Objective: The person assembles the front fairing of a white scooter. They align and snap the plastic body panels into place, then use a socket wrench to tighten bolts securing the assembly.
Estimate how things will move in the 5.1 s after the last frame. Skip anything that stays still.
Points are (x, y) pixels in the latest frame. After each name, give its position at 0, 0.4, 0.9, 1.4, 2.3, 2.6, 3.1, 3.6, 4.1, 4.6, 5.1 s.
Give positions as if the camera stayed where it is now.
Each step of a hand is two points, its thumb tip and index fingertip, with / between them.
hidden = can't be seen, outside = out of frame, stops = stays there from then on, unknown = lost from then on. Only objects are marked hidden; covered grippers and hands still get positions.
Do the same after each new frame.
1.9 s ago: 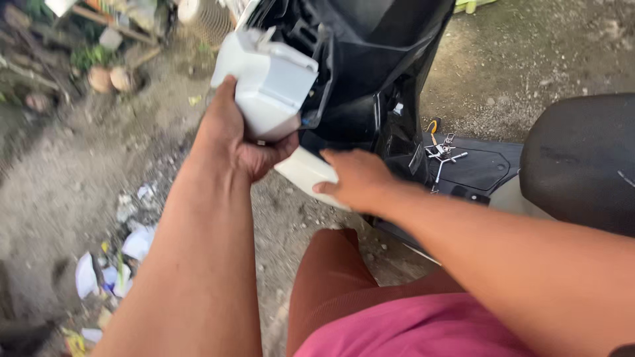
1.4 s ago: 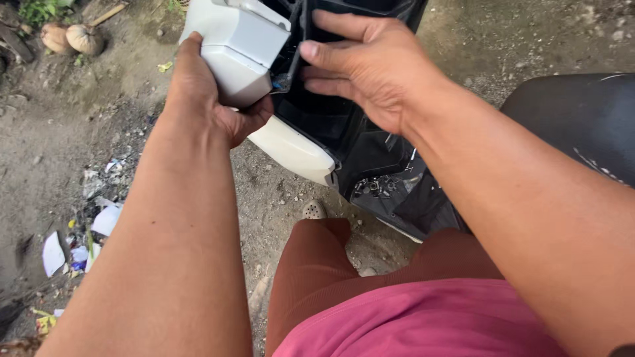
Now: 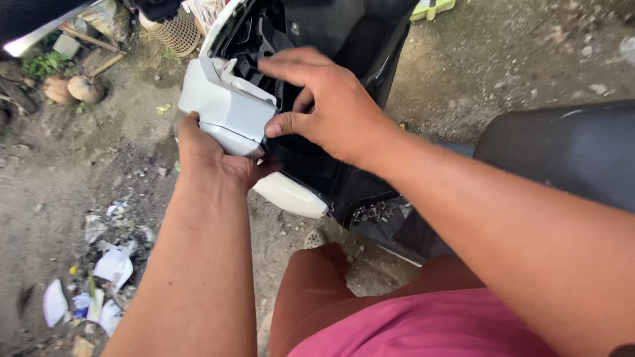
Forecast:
white scooter front fairing: (226, 99) (233, 103) (229, 98) (239, 71) (253, 78) (256, 77) (272, 87) (255, 11) stops
left hand: (196, 108)/(237, 99) (191, 113)/(224, 85) (191, 108)/(225, 86) (185, 74)/(224, 84) (201, 71)/(233, 90) (202, 70)/(234, 82) (230, 105)/(262, 133) (174, 116)/(189, 131) outside/(151, 12) outside outside
right hand: (275, 135)/(274, 62) (265, 141)/(247, 88) (260, 79)/(239, 61) (335, 160)/(327, 134) (351, 170)/(356, 151) (300, 183)/(338, 134) (259, 168)/(258, 167) (171, 126)/(170, 122) outside outside outside

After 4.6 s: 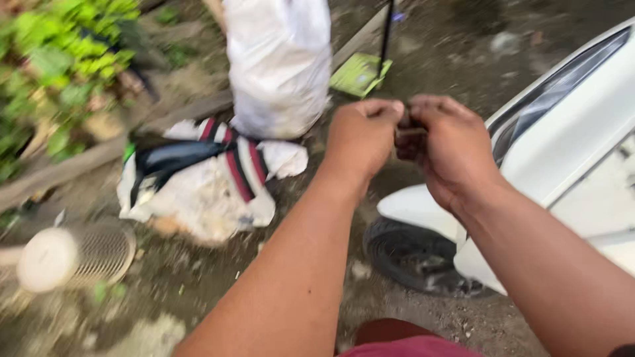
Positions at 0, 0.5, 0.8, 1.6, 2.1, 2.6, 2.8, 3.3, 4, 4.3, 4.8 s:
white scooter front fairing: (580, 154) (580, 154) (580, 154) (580, 154) (580, 154) (580, 154) (580, 154) (589, 152) (567, 134) (579, 125) (585, 126)
left hand: (402, 102)/(403, 109) (548, 17)/(544, 36) outside outside outside outside outside outside outside outside outside
right hand: (420, 105)/(413, 100) outside/(627, 15) outside outside outside outside outside outside (629, 38)/outside outside outside

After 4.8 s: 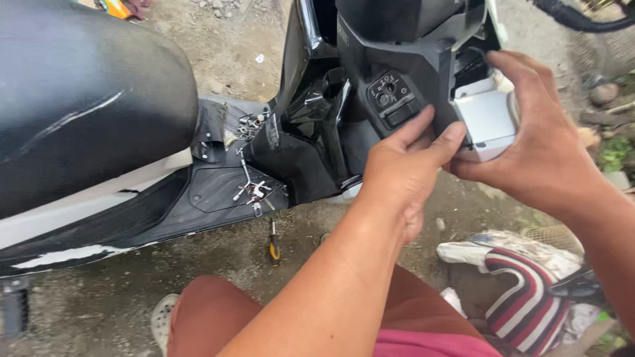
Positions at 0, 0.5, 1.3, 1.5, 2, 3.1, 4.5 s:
white scooter front fairing: (488, 117) (487, 128) (464, 118) (460, 121) (469, 116) (472, 124) (489, 140)
left hand: (462, 131)/(432, 114) (465, 120)/(432, 114) (451, 118)/(419, 104) (447, 126)/(419, 113) (449, 172)/(433, 121) (459, 165)/(449, 102) (341, 173)/(352, 186)
right hand: (458, 167)/(502, 56) (448, 166)/(484, 72) (457, 168)/(460, 93) (448, 177)/(454, 97) (459, 172)/(459, 88) (455, 179)/(451, 79) (388, 165)/(390, 163)

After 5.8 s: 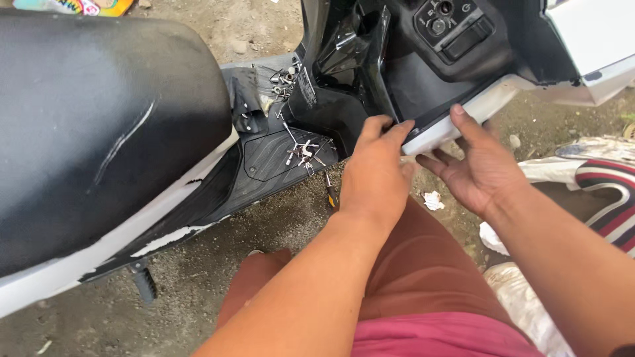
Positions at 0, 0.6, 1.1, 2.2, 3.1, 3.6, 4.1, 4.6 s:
white scooter front fairing: (585, 50) (577, 24) (571, 58) (554, 100) (465, 56) stops
left hand: (405, 168)/(404, 126) (406, 132)/(423, 113) (507, 34)/(487, 72) (554, 71)/(512, 62) (443, 203)/(450, 197) (305, 303)/(332, 286) outside outside
right hand: (453, 106)/(455, 104) (460, 135)/(489, 109) (517, 161)/outside (598, 38)/(593, 42) (451, 252)/(422, 200) (315, 337)/(299, 279) outside outside

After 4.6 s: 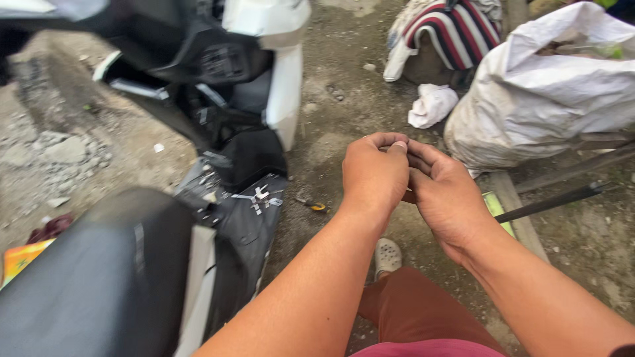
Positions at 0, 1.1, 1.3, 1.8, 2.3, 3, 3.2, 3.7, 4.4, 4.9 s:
white scooter front fairing: (268, 20) (268, 20) (268, 20) (268, 20) (268, 20) (268, 20) (268, 20) (268, 20) outside outside
scooter handlebar with silver levers: (60, 12) (60, 12) (60, 12) (60, 12) (60, 12) outside (131, 19) outside stops
left hand: (399, 143)/(403, 143) outside outside outside outside outside outside/(364, 42) outside outside outside
right hand: (399, 168)/(392, 142) outside outside outside outside outside outside outside outside outside

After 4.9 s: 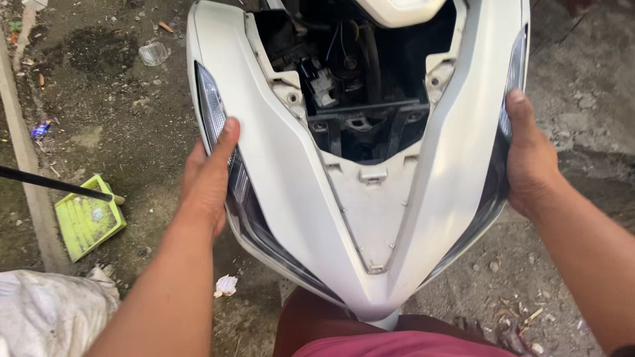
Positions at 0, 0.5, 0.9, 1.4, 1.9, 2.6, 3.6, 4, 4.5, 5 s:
white scooter front fairing: (372, 177) (379, 186) (376, 176) (373, 181) (358, 173) (371, 175) (393, 153) (394, 148) (344, 150) (344, 150)
scooter handlebar with silver levers: (402, 8) (402, 8) (402, 8) (402, 8) (402, 8) outside hidden hidden hidden hidden
left hand: (230, 132)/(227, 138) (238, 96)/(217, 103) (238, 54)/(231, 64) (249, 25)/(226, 27) (288, 121)/(236, 86) outside (330, 143)/(277, 98) (354, 297)/(325, 228) outside outside
right hand: (518, 93)/(501, 121) (529, 42)/(502, 72) outside/(492, 33) outside/(470, 8) (484, 79)/(508, 65) outside (462, 144)/(502, 101) (414, 295)/(462, 235) outside outside

